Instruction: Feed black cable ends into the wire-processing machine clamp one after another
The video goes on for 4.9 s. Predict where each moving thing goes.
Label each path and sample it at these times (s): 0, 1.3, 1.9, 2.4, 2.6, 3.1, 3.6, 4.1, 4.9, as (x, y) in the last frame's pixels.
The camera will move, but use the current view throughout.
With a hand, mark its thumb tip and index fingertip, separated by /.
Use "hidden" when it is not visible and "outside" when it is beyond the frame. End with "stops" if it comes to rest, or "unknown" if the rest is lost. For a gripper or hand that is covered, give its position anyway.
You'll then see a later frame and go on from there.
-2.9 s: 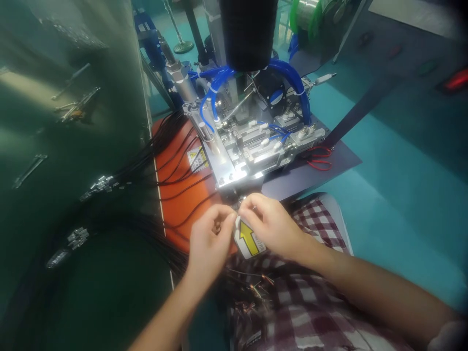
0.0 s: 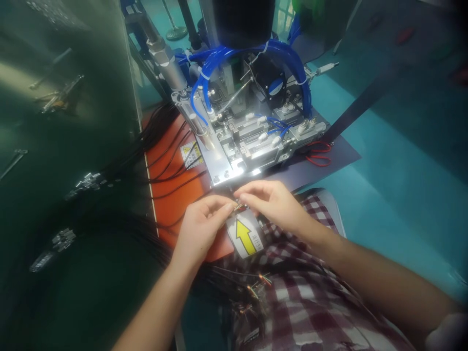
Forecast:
left hand: (236, 203)/(235, 209) (228, 209)/(228, 208) (225, 206)/(232, 205) stops
right hand: (240, 198)/(235, 201) (244, 189)/(242, 198) (244, 197)/(246, 201) (246, 197)/(246, 201) (246, 198)/(247, 201) stops

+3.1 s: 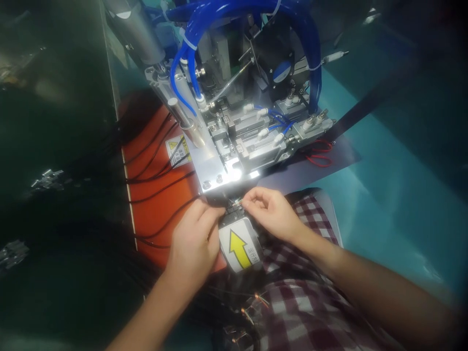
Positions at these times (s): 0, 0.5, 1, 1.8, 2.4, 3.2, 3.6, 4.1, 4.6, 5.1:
right hand: (242, 205)/(244, 208) (241, 201)/(244, 206) (242, 200)/(245, 205) (242, 202)/(246, 205) (242, 200)/(245, 207) (235, 199)/(237, 200) (242, 196)/(242, 201) (240, 199)/(242, 205) (241, 200)/(243, 206) (242, 197)/(240, 200)

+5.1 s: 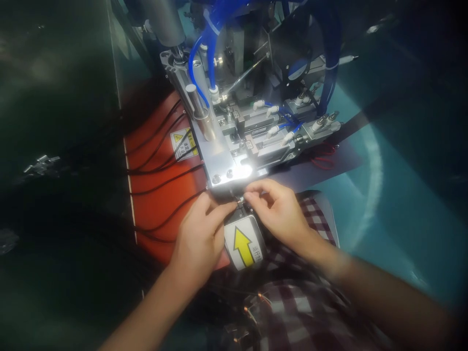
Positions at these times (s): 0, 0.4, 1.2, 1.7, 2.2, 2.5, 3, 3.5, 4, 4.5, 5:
left hand: (223, 213)/(236, 205) (223, 214)/(236, 206) (222, 214)/(236, 206) (223, 213)/(239, 206) (222, 212)/(233, 209) (221, 212)/(232, 209) (224, 215)/(237, 204) (222, 215)/(237, 204) (219, 215)/(235, 206) (213, 216)/(230, 204) (213, 216)/(230, 207)

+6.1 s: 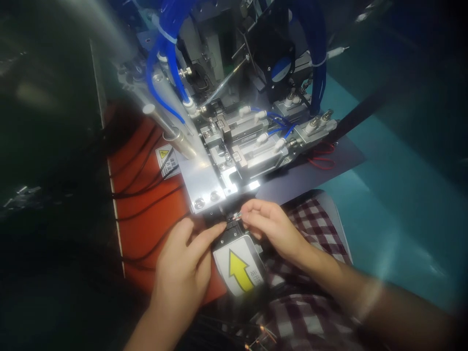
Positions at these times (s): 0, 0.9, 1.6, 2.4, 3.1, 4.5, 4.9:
right hand: (240, 217)/(244, 222) (240, 220)/(245, 224) (243, 220)/(246, 223) (244, 217)/(246, 221) (246, 214)/(244, 218) (247, 214)/(245, 217) (254, 220)/(247, 220)

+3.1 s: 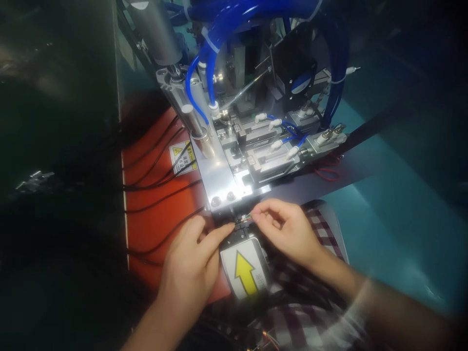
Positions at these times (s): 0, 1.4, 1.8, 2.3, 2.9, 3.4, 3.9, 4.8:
right hand: (255, 216)/(253, 220) (257, 216)/(254, 219) (263, 222)/(256, 222) (261, 223)/(255, 226) (255, 220)/(254, 223) stops

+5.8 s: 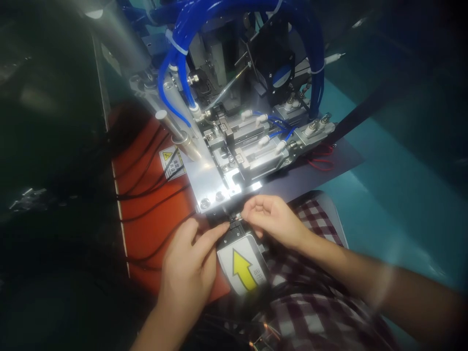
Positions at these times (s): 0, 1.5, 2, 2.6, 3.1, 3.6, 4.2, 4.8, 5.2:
black cable with stripped wire ends: (236, 218) (240, 233) (239, 245) (236, 243) (236, 243) (239, 246) (234, 244) (233, 249) (232, 250)
left hand: (209, 239)/(226, 226) (225, 256)/(232, 238) (236, 260)/(241, 257) (234, 253)/(239, 262) (233, 252)/(240, 264) (239, 260)/(241, 254) (236, 248)/(230, 247) (235, 250)/(226, 250) (232, 249)/(225, 254)
right hand: (241, 216)/(247, 218) (246, 230)/(251, 234) (241, 244)/(239, 245) (243, 228)/(245, 239) (248, 225)/(244, 245) (241, 242)/(248, 254) (246, 235)/(245, 252) (238, 247)/(240, 257) (237, 247)/(241, 256)

